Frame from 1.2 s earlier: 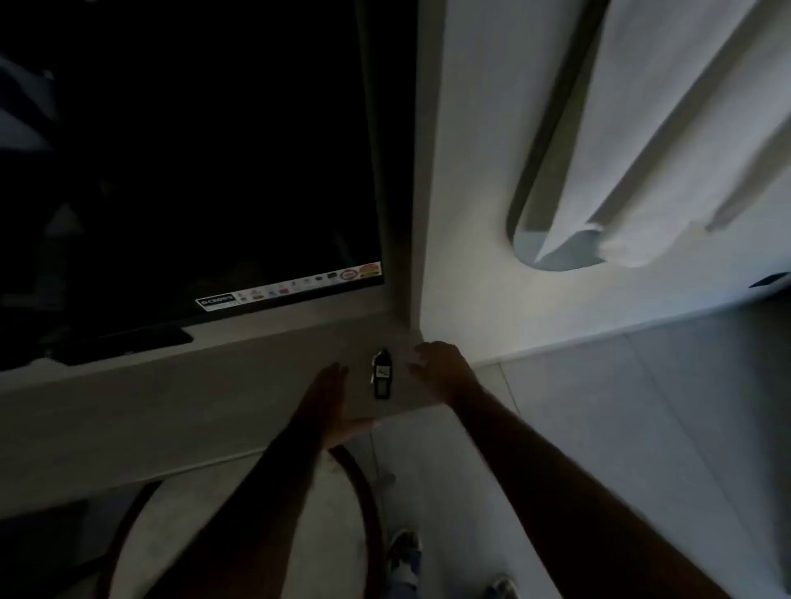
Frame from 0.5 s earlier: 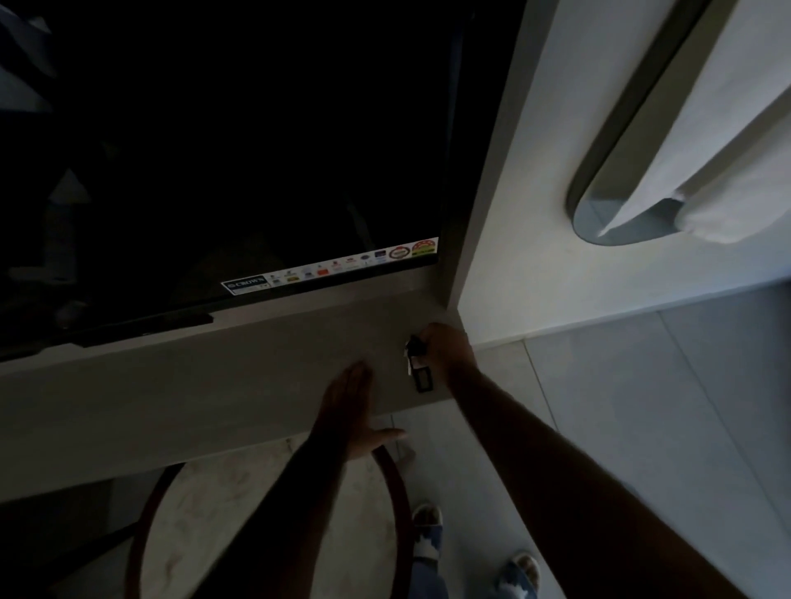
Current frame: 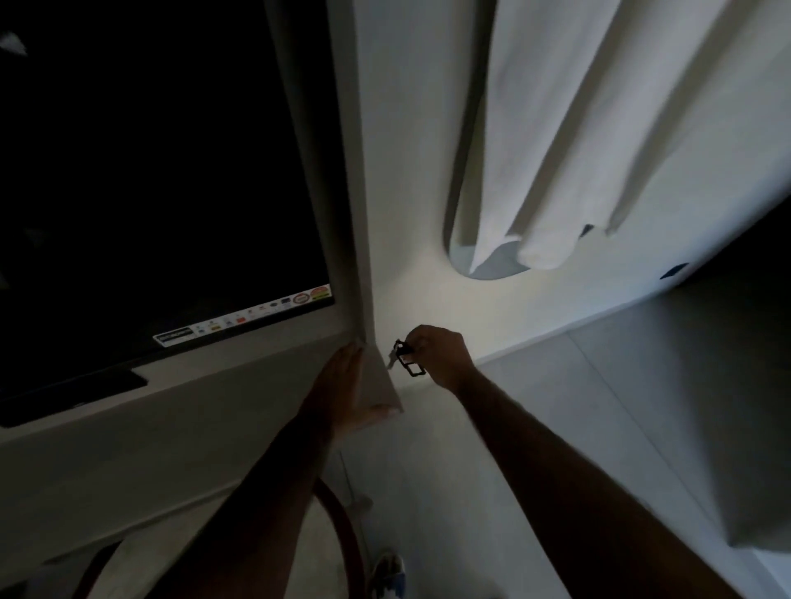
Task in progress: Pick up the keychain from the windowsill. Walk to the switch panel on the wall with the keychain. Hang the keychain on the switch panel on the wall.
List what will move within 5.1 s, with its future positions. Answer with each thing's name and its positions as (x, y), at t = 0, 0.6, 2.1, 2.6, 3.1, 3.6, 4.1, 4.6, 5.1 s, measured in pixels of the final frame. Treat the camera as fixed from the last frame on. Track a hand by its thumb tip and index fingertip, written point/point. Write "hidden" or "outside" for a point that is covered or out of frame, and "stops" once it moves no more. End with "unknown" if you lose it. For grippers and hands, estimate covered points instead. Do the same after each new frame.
black keychain with key and white label: (408, 357) (667, 278) outside outside outside outside outside outside outside
left hand: (397, 407)/(358, 341) (614, 324)/(548, 223) outside outside outside outside outside outside outside
right hand: (410, 357)/(412, 353) (636, 283)/(665, 264) outside outside outside outside outside outside outside

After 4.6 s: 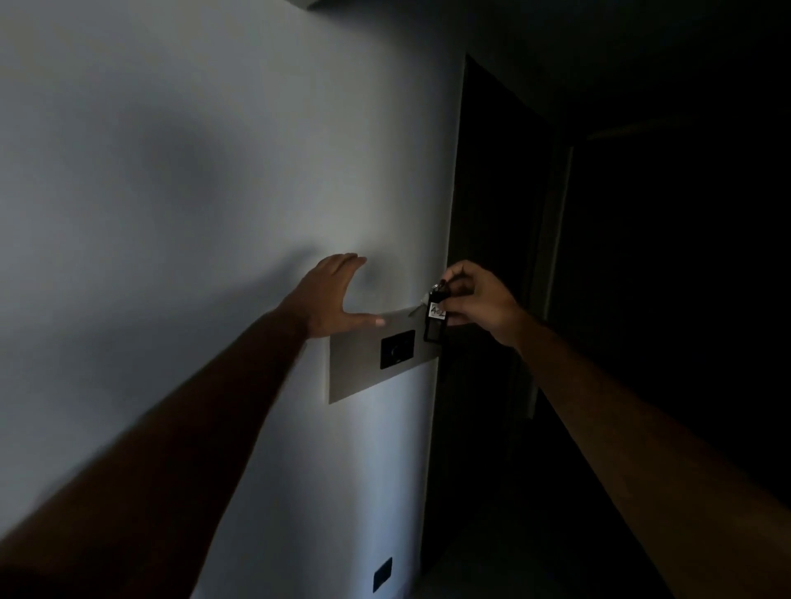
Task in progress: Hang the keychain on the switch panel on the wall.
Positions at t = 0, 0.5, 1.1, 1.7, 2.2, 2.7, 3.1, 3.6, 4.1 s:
black keychain with key and white label: (436, 311) (434, 296) (443, 282) (427, 279) (422, 286) (419, 313) (411, 322) (406, 329) (405, 333)
left hand: (381, 320)/(360, 258) (386, 293)/(372, 248) (405, 289)/(386, 249) (402, 289)/(388, 249) (405, 286)/(389, 250) (404, 285)/(380, 253) (403, 290)/(377, 255) stops
right hand: (443, 310)/(444, 287) (440, 294)/(439, 273) (448, 282)/(440, 266) (428, 279)/(427, 264) (422, 285)/(420, 273) (419, 314)/(417, 302) (413, 324)/(409, 313) (410, 331)/(404, 318) (408, 332)/(400, 319)

